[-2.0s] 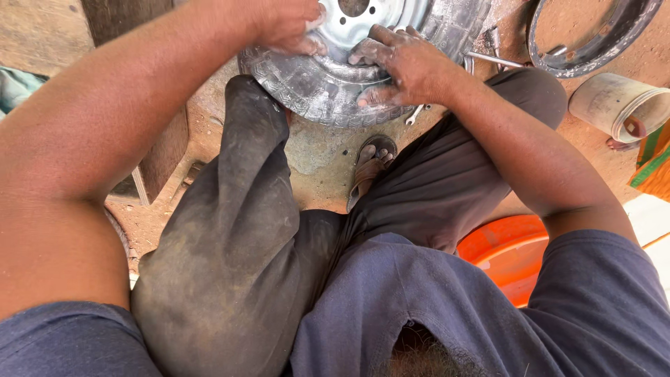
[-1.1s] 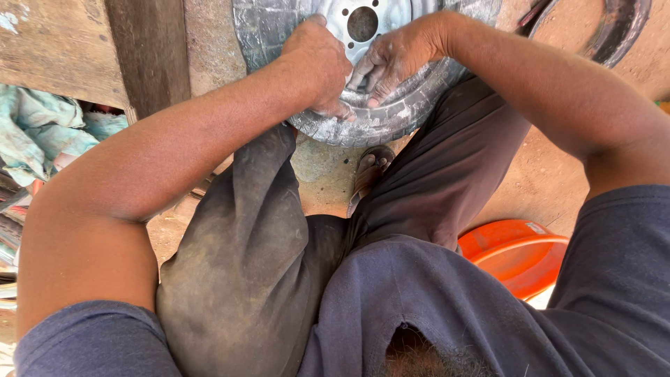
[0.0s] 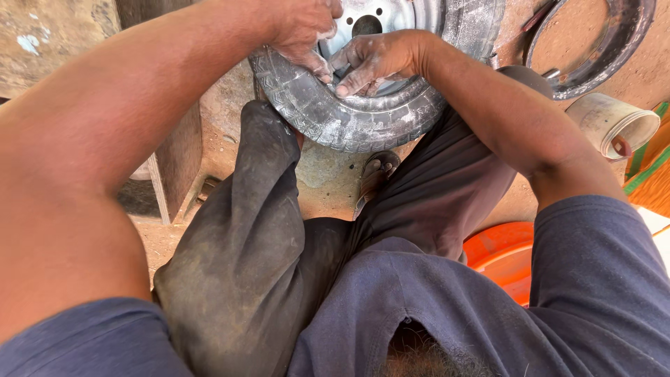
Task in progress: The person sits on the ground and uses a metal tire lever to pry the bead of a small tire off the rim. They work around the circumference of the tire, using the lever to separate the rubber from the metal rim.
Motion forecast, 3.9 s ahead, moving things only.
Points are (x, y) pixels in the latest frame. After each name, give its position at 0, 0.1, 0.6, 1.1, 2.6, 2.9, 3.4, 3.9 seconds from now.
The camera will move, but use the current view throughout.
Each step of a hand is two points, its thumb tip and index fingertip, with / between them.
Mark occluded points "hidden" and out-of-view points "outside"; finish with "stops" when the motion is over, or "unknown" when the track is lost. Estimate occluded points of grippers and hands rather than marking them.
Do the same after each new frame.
small tire on silver rim: (367, 34) (367, 33) (371, 19) (368, 8) outside outside (390, 2) (390, 6)
left hand: (320, 82)/(307, 29) (322, 81)/(298, 30) (328, 65)/(297, 26) (338, 100)/(321, 46) (283, 18)/(249, 11) (272, 4)/outside outside unknown
right hand: (341, 95)/(323, 84) (336, 96)/(325, 81) (342, 35)/outside (331, 33)/outside (352, 63)/(361, 29) (335, 45)/(358, 16) outside outside

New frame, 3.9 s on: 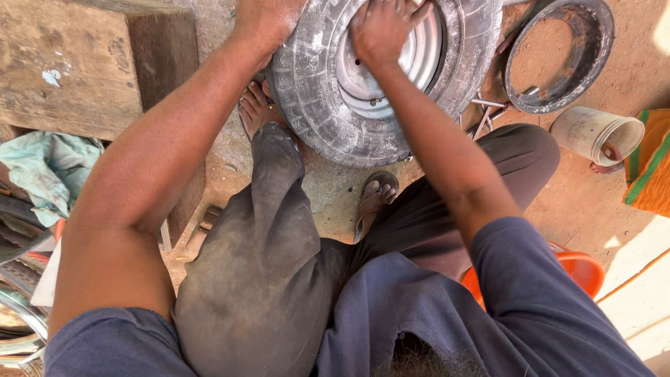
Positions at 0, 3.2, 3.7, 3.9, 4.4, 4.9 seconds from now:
small tire on silver rim: (383, 50) (365, 62) (352, 57) (350, 56) (342, 45) (342, 45)

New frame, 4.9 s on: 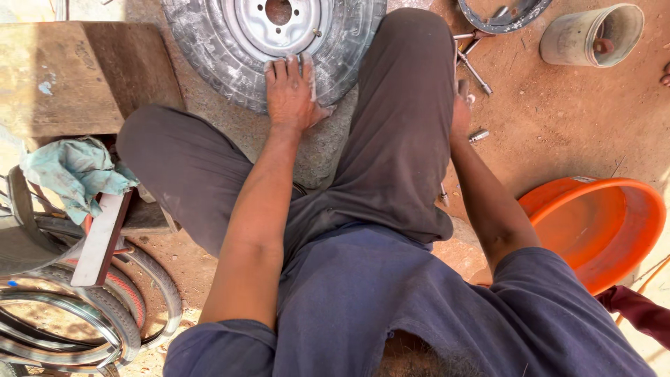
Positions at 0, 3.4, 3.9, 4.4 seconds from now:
flat metal tire lever: (447, 52) (447, 52) (447, 52) (481, 113)
left hand: (329, 115)/(303, 53) outside outside outside
right hand: (446, 86)/(451, 78) outside (494, 45)/(489, 56) (468, 107)/(475, 112)

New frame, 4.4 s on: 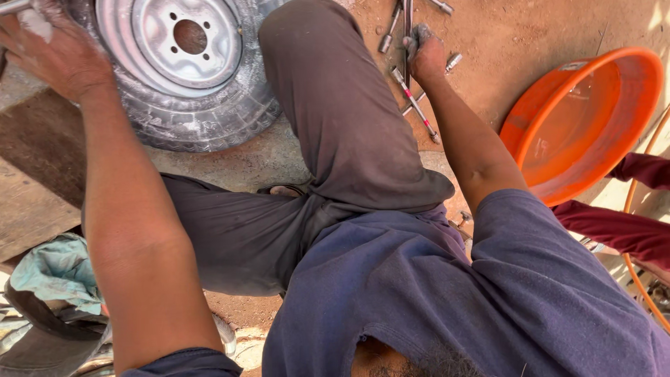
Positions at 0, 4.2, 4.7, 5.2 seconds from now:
small tire on silver rim: (191, 42) hidden (121, 18) outside
flat metal tire lever: (407, 42) (95, 19) hidden hidden
right hand: (407, 39)/(417, 40) outside outside (104, 217)/(102, 206)

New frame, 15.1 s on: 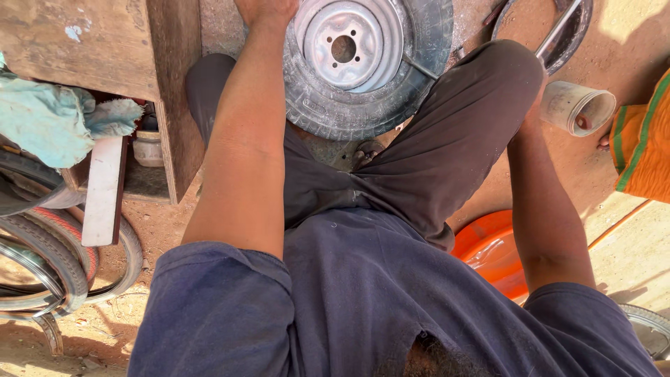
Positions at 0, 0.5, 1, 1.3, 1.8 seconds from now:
small tire on silver rim: hidden hidden (352, 62) (354, 58) (349, 46)
flat metal tire lever: (557, 31) (429, 17) (348, 50) (344, 51) (329, 72)
right hand: (519, 51)/(513, 54) (454, 52)/(453, 47) (363, 58)/(365, 63) (361, 52)/(359, 70) (330, 74)/(328, 84)

